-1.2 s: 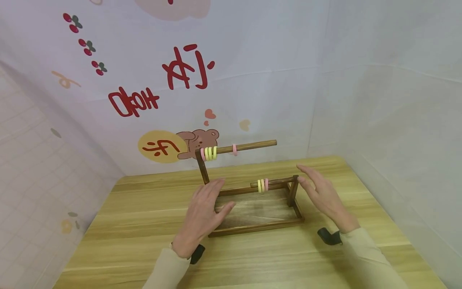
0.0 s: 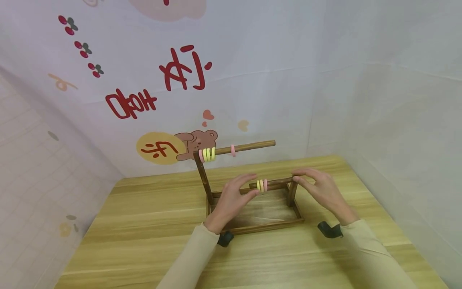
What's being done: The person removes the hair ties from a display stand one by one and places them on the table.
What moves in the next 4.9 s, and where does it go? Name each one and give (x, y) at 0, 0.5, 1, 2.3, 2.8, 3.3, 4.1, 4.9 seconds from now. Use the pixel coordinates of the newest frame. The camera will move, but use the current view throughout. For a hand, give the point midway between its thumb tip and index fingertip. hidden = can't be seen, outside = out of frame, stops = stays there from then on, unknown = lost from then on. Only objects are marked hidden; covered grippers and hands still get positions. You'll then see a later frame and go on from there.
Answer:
yellow hair tie: (258, 185) (258, 185) (257, 185) (252, 184) (246, 184) (241, 186) (235, 199) (223, 216)
left hand: (260, 185) (262, 185) (262, 186) (257, 185) (250, 184) (244, 189) (238, 202) (230, 218)

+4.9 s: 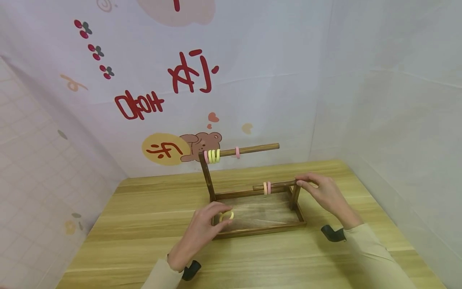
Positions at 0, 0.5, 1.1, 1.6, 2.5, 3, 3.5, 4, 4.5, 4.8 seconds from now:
yellow hair tie: (227, 216) (221, 226) (220, 236) (219, 246) (219, 254) stops
left hand: (233, 218) (228, 229) (226, 239) (225, 248) (226, 258) (228, 256) (237, 236) (250, 216) (257, 202) (261, 196)

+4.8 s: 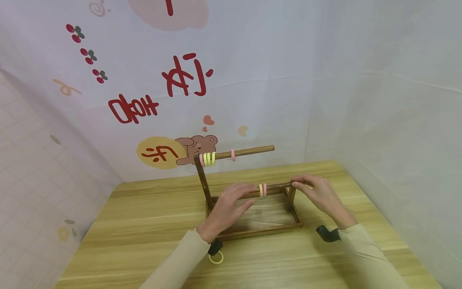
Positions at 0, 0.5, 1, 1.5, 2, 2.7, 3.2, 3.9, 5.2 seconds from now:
pale orange hair tie: (261, 190) (261, 190) (261, 190) (260, 190) (261, 189) (259, 189) (257, 189) (256, 189) (250, 190)
left hand: (257, 198) (259, 191) (263, 190) (264, 192) (265, 191) (263, 191) (261, 191) (260, 191) (254, 192)

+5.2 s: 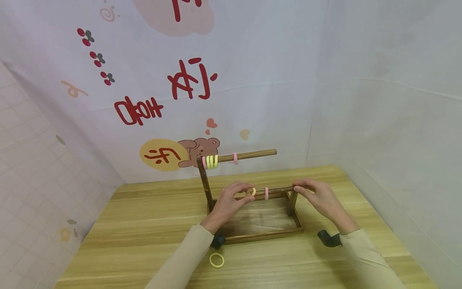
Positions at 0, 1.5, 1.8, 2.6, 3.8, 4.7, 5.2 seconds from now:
pale orange hair tie: (252, 193) (245, 198) (244, 201) (244, 211) (242, 231) (238, 247) (235, 254)
left hand: (256, 194) (248, 200) (248, 203) (250, 215) (248, 235) (242, 252) (240, 259)

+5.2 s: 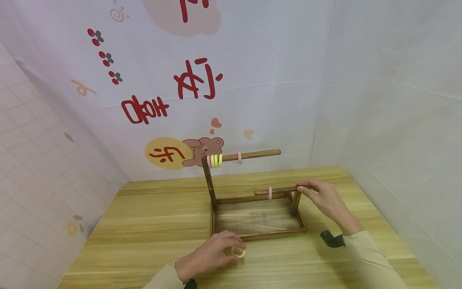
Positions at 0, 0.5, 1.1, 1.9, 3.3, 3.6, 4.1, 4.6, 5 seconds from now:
left hand: (243, 257) (243, 263) (243, 262) (250, 230) (269, 192) (270, 189) (273, 189) stops

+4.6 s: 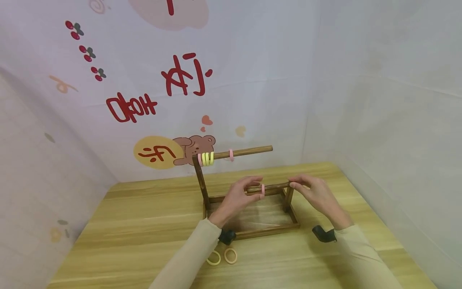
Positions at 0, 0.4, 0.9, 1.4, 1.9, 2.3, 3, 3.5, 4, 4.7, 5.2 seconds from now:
pink hair tie: (263, 189) (263, 189) (263, 190) (263, 190) (264, 190) (264, 190) (261, 189) (258, 189) (255, 190) (251, 191) (247, 191)
left hand: (265, 187) (267, 188) (267, 188) (267, 189) (268, 190) (268, 189) (266, 189) (262, 189) (259, 189) (255, 191) (252, 192)

